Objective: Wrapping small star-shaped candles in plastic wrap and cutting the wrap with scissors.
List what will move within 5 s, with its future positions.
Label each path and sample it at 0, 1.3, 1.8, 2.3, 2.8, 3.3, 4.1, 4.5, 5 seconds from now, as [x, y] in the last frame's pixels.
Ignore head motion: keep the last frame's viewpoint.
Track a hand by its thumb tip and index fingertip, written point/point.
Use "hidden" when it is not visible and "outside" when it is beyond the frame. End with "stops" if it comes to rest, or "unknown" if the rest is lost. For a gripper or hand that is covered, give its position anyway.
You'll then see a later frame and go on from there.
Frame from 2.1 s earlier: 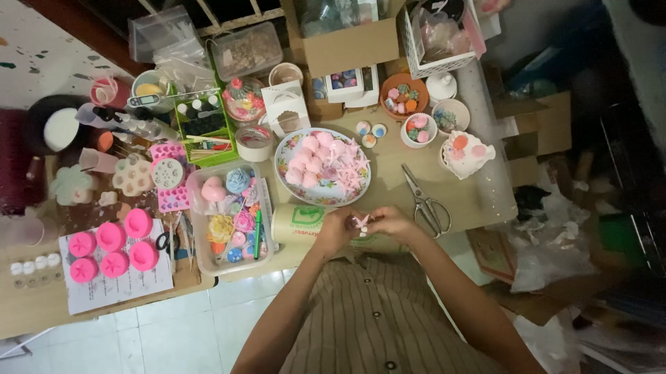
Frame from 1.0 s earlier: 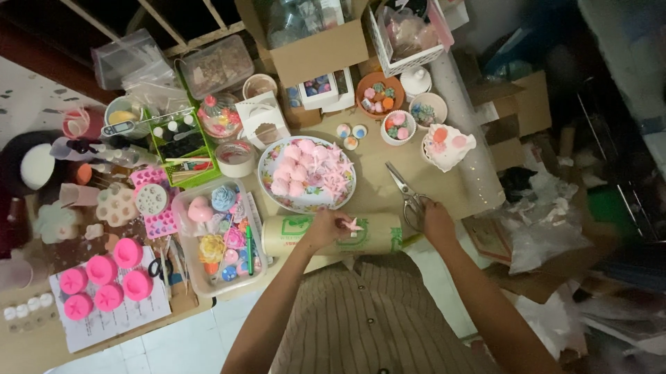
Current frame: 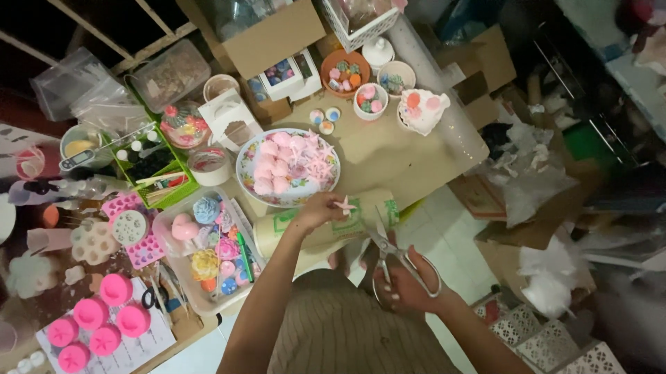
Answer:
large metal scissors: [391, 252] [380, 256] [352, 245] [401, 181] [395, 167] [388, 165] [364, 157] stops
pink star-shaped candle: [346, 206] [346, 212] [347, 203] [329, 161] [343, 156] [348, 160] [350, 169] [356, 186] [362, 224]
left hand: [345, 217]/[346, 207] [344, 218]/[346, 212] [344, 212]/[346, 206] [331, 172]/[328, 164] [334, 161]/[342, 157] [334, 164]/[345, 157] [332, 175]/[341, 172] [346, 193]/[348, 187] [351, 225]/[352, 214]
right hand: [412, 244]/[376, 279] [393, 269]/[398, 245] [363, 264]/[367, 240] [406, 194]/[418, 185] [405, 184]/[410, 169] [385, 155]/[366, 152] [370, 180]/[375, 173] [371, 174]/[371, 166] [364, 209]/[369, 195]

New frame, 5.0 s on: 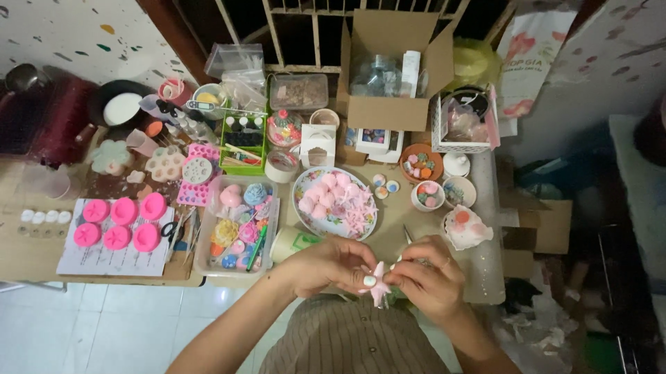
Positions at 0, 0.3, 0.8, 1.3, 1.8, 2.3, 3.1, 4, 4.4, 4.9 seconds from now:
pink star-shaped candle: [378, 284] [378, 287] [370, 259] [367, 262] [373, 262] [371, 261] [372, 272] [376, 278] [381, 281] [394, 306]
left hand: [369, 279]/[373, 272] [367, 285]/[370, 274] [369, 270]/[369, 254] [365, 269]/[369, 259] [372, 269]/[372, 258] [373, 268]/[373, 258] [374, 278]/[370, 268] [373, 287]/[375, 271] [379, 294]/[378, 277] [387, 301]/[375, 281]
right hand: [386, 273]/[397, 265] [387, 272]/[406, 263] [388, 280]/[397, 275] [400, 270]/[407, 269] [395, 254]/[395, 251] [378, 260]/[373, 257] [377, 276]/[379, 286] [403, 275]/[390, 272] [400, 283]/[396, 280] [397, 297]/[394, 282]

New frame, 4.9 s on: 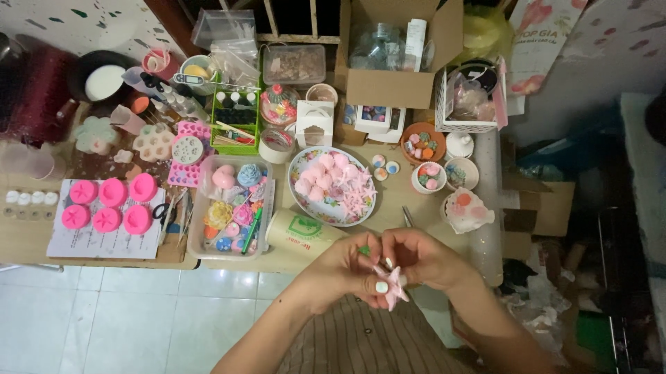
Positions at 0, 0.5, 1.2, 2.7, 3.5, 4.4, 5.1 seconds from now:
pink star-shaped candle: [392, 287] [377, 249] [377, 248] [375, 252] [370, 253] [355, 239] [356, 247]
left hand: [384, 282]/[373, 262] [375, 264]/[364, 228] [375, 261]/[360, 212] [366, 268]/[376, 241] [363, 264]/[367, 213] [357, 247]/[325, 204] [360, 254]/[331, 209]
right hand: [395, 278]/[392, 263] [395, 267]/[390, 255] [398, 258]/[393, 235] [376, 241]/[366, 238] [391, 248]/[380, 235] [371, 251]/[365, 243] [390, 233]/[367, 239]

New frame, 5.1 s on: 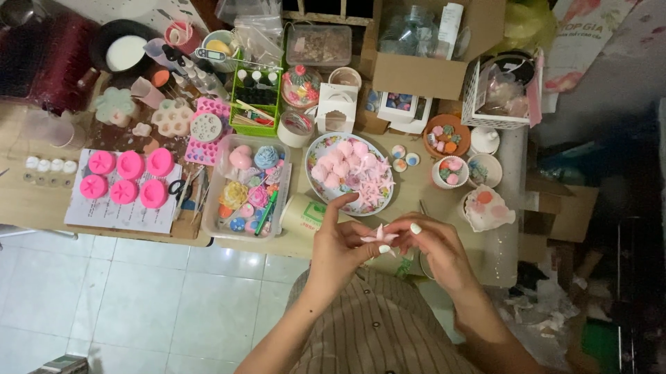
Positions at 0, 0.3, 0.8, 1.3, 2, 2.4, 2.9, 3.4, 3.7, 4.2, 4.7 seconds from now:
roll of plastic wrap: [329, 225] [329, 225] [329, 225] [329, 225] [329, 225] [346, 232] [344, 234] [347, 237] [349, 260] [346, 255] [345, 239]
pink star-shaped candle: [380, 238] [382, 248] [375, 257] [366, 164] hidden hidden hidden hidden hidden hidden hidden
left hand: [384, 246]/[356, 197] [383, 254]/[361, 205] [367, 257]/[354, 221] [292, 255]/[288, 244] [269, 232]/[269, 227] [290, 213]/[286, 201] [333, 226]/[333, 218] [329, 228]/[330, 226] [332, 231]/[338, 223] [336, 222]/[339, 219] [331, 223]/[333, 220]
right hand: [416, 227]/[391, 230] [405, 234]/[390, 240] [383, 259]/[374, 258] [362, 170]/[361, 166] [416, 209]/[414, 209] [413, 265]/[414, 268] [408, 262]/[407, 263] [404, 262]/[407, 257] [407, 259]/[399, 263] [403, 249]/[395, 257] [385, 213]/[383, 201]

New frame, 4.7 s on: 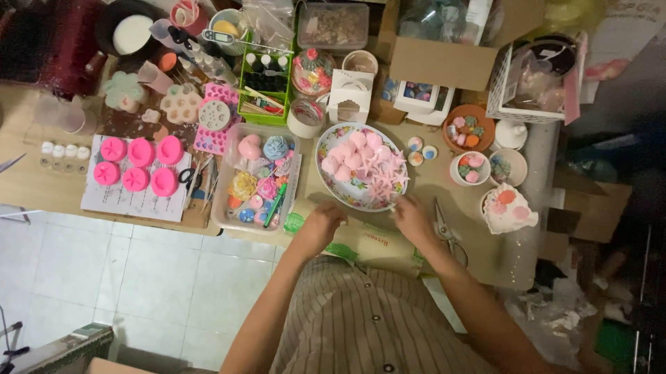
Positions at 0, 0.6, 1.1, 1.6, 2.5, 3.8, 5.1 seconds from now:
large metal scissors: [446, 232] [446, 232] [446, 232] [446, 232] [446, 232] [446, 232] [380, 259]
pink star-shaped candle: hidden [368, 179] [350, 207] [349, 214] [347, 222] [354, 220] [351, 202]
left hand: [340, 224]/[343, 221] [343, 197]/[347, 195] [347, 198]/[353, 196] [346, 198]/[351, 197] [348, 208]/[349, 194] [349, 230]/[351, 217] [350, 203]/[351, 201]
right hand: [398, 211]/[397, 198] [376, 194]/[371, 187] [353, 209]/[348, 208] [360, 215]/[349, 211] [350, 227]/[346, 209] [366, 219]/[365, 216] [402, 264]/[369, 285]

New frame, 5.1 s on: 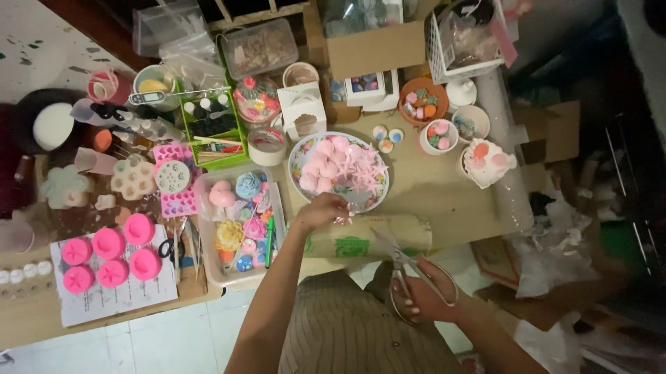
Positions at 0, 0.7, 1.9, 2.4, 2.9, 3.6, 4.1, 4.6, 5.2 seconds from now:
large metal scissors: [404, 263] [409, 246] [359, 249] [346, 245] [458, 212] [450, 191] [497, 253] stops
pink star-shaped candle: [347, 213] [346, 211] [347, 211] [347, 206] [373, 174] [442, 194] [440, 214] [452, 219] [470, 249]
left hand: [346, 215]/[346, 213] [342, 215]/[346, 210] [344, 209]/[347, 204] [347, 204]/[346, 202] [368, 190]/[370, 185] [433, 196]/[432, 204] [428, 209]/[432, 206] [444, 223]/[448, 220] [458, 244]/[459, 243]
right hand: [421, 254]/[399, 288] [411, 253]/[415, 255] [365, 269]/[376, 247] [347, 260]/[361, 250] [452, 225]/[468, 226] [453, 197]/[459, 187] [465, 220]/[466, 220] [463, 220]/[468, 217] [483, 242]/[510, 230]

